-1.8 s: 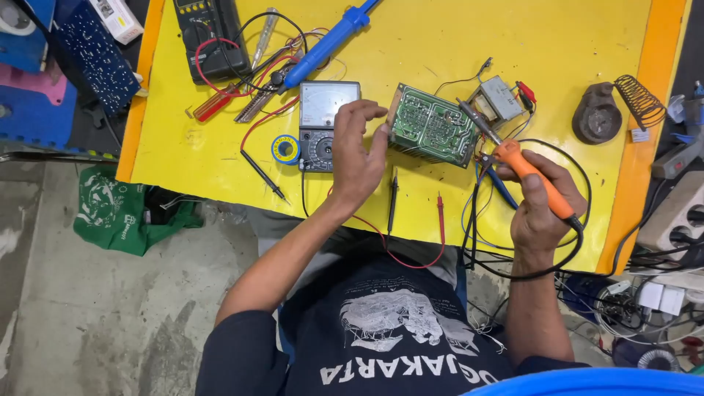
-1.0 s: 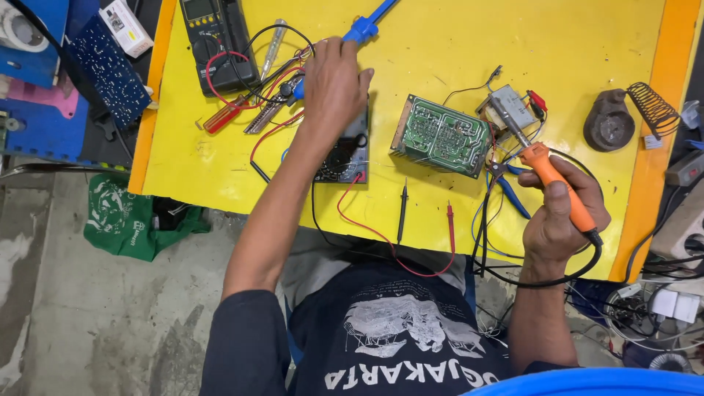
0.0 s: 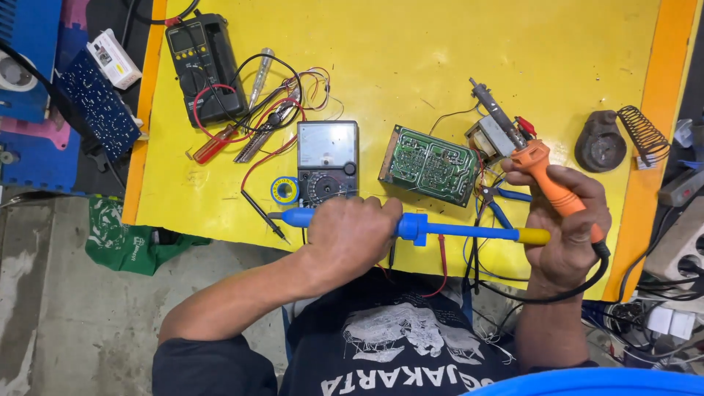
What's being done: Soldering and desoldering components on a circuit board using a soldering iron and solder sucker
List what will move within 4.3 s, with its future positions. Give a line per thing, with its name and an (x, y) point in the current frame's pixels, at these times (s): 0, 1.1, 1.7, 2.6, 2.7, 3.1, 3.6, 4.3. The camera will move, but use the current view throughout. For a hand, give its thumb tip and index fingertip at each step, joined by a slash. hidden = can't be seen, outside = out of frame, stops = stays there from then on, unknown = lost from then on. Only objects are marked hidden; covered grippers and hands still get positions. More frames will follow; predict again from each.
orange soldering iron: (542, 174) (499, 213) (486, 204) (481, 207) (482, 205) (481, 205) (505, 209) (671, 224)
blue solder sucker with yellow cap: (401, 225) (307, 116) (335, 109) (327, 108) (329, 105) (344, 101) (329, 115) (330, 79)
left hand: (383, 222)/(377, 217) (328, 136)/(325, 82) (339, 131)/(351, 83) (334, 127)/(348, 80) (335, 121)/(349, 77) (355, 116)/(362, 72) (346, 128)/(347, 98) (336, 93)/(336, 49)
right hand: (584, 225)/(555, 174) (504, 226)/(505, 205) (491, 212)/(489, 196) (484, 220)/(482, 200) (487, 218)/(485, 199) (486, 219)/(484, 200) (517, 223)/(510, 202) (677, 237)/(689, 221)

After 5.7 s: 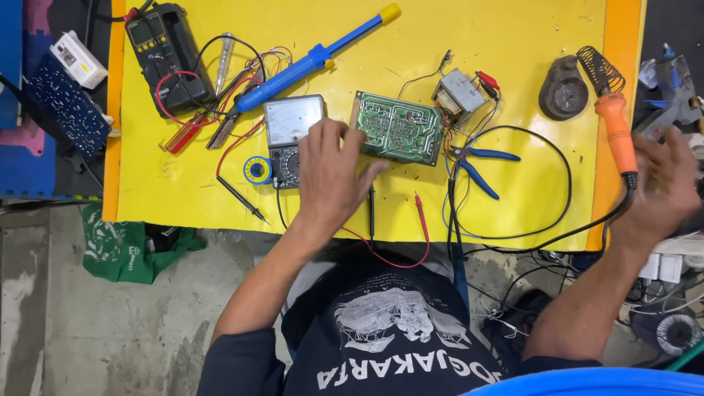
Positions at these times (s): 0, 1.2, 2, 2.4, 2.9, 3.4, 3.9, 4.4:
circuit board with heatsinks: (397, 130) (406, 125) (399, 142) (393, 153) (396, 152) (391, 152) (385, 148) (381, 146)
blue-handled cutting pliers: (475, 162) (475, 162) (475, 162) (475, 162) (475, 162) (475, 162) (475, 162) (459, 150)
left hand: (382, 164)/(362, 139) (388, 124)/(384, 77) (396, 192)/(419, 184) (380, 191)/(381, 181) (392, 180)/(393, 167) (385, 175)/(388, 164) (379, 173)/(383, 162) (375, 172)/(378, 160)
right hand: (633, 152)/(669, 128) (405, 155)/(421, 86) (436, 161)/(420, 116) (427, 175)/(413, 137) (424, 185)/(411, 138) (421, 183)/(410, 138) (458, 168)/(482, 140) (470, 167)/(493, 134)

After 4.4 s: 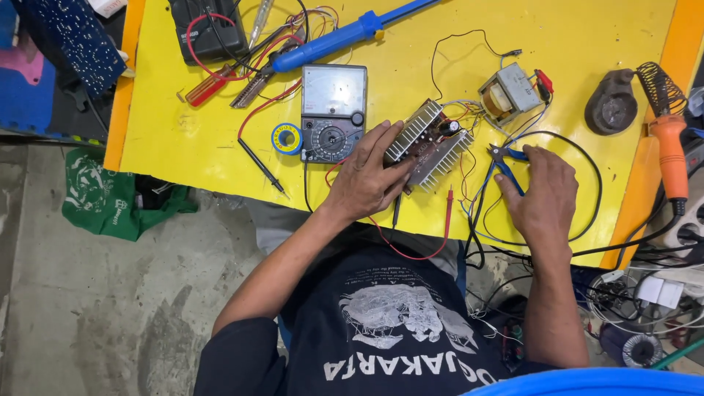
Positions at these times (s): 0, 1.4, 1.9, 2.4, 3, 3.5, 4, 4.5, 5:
blue-handled cutting pliers: (507, 162) (441, 158) stops
left hand: (409, 170)/(414, 159) (429, 187)/(392, 151) (433, 188)/(392, 149) (428, 187)/(397, 149) stops
right hand: (499, 178)/(527, 148) (438, 172)/(447, 145) (435, 173)/(448, 145) (433, 171)/(449, 148) stops

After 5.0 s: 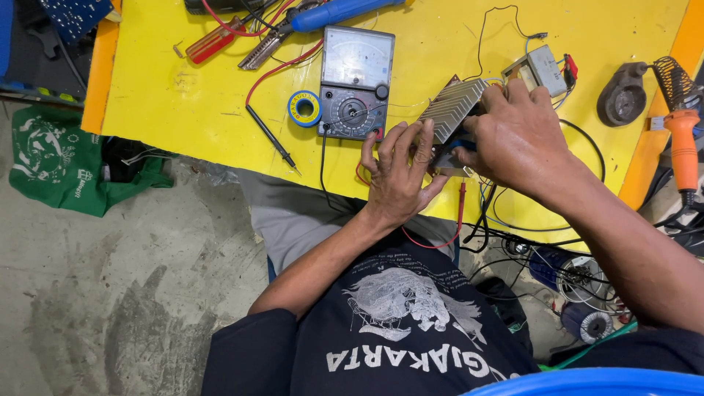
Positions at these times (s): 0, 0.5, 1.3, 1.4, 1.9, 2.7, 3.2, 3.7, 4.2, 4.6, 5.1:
blue-handled cutting pliers: (463, 140) (463, 141) (465, 142) (467, 142) (506, 133) (529, 146) (550, 164) (543, 166) stops
red multimeter probe: (462, 199) (462, 199) (462, 199) (462, 199) (462, 199) (462, 199) (462, 199) (465, 192) (423, 197) (423, 223) (433, 225)
black multimeter probe: hidden hidden hidden hidden hidden hidden (471, 193) (439, 180) (430, 183) (410, 206) (434, 210)
tiny electronic component: hidden hidden hidden hidden hidden (496, 140) (445, 154) (431, 167) (420, 178) (413, 186) (421, 211)
left hand: (449, 164)/(433, 122) (450, 164)/(435, 121) (440, 162)/(433, 119) (438, 163)/(434, 120) (449, 165)/(414, 115) (496, 146)/(497, 145) (441, 164)/(441, 158) (435, 203)/(435, 202) (416, 197)/(420, 199) (411, 189)/(412, 191) (419, 217)/(418, 218)
right hand: (459, 151)/(474, 131) (464, 154)/(473, 132) (452, 151)/(471, 132) (453, 150)/(473, 132) (500, 146)/(515, 114) (538, 168)/(539, 138) (547, 175)/(573, 156) (469, 208)/(473, 193) (418, 191)/(435, 185) (416, 226)/(418, 217) (425, 222)/(427, 211)

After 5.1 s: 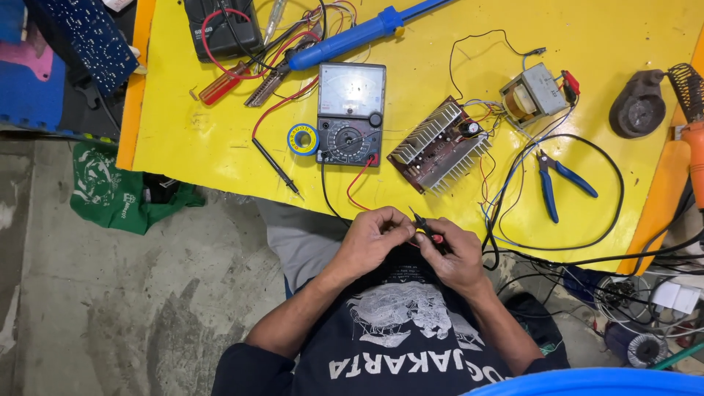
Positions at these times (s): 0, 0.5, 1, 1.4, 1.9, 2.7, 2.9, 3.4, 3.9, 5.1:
red multimeter probe: (436, 238) (445, 231) (441, 235) (441, 230) (444, 224) (442, 220) (440, 219) (440, 218) (432, 222) hidden
black multimeter probe: (422, 224) (439, 211) (433, 221) (431, 214) (438, 206) (438, 199) (436, 198) (435, 199) (424, 207) (415, 213)
tiny electronic component: (414, 225) (421, 223) (417, 221) (412, 225) (418, 221) (417, 212) (416, 210) (416, 210) (399, 193) (412, 208)
left hand: (411, 231)/(411, 232) (423, 226)/(423, 217) (412, 221)/(417, 218) (405, 227)/(410, 207) (413, 224)/(416, 211) (411, 212)/(415, 210) (410, 211)/(414, 210) (410, 209)/(414, 207) (393, 191)/(399, 188) (408, 206)/(412, 201)
right hand: (417, 236)/(419, 225) (426, 224)/(423, 225) (411, 227)/(416, 215) (416, 233)/(416, 222) (424, 222)/(421, 223) (421, 213)/(418, 213) (421, 211)/(416, 212) (421, 210)/(418, 214) (417, 216)/(411, 216) (420, 217)/(419, 202)

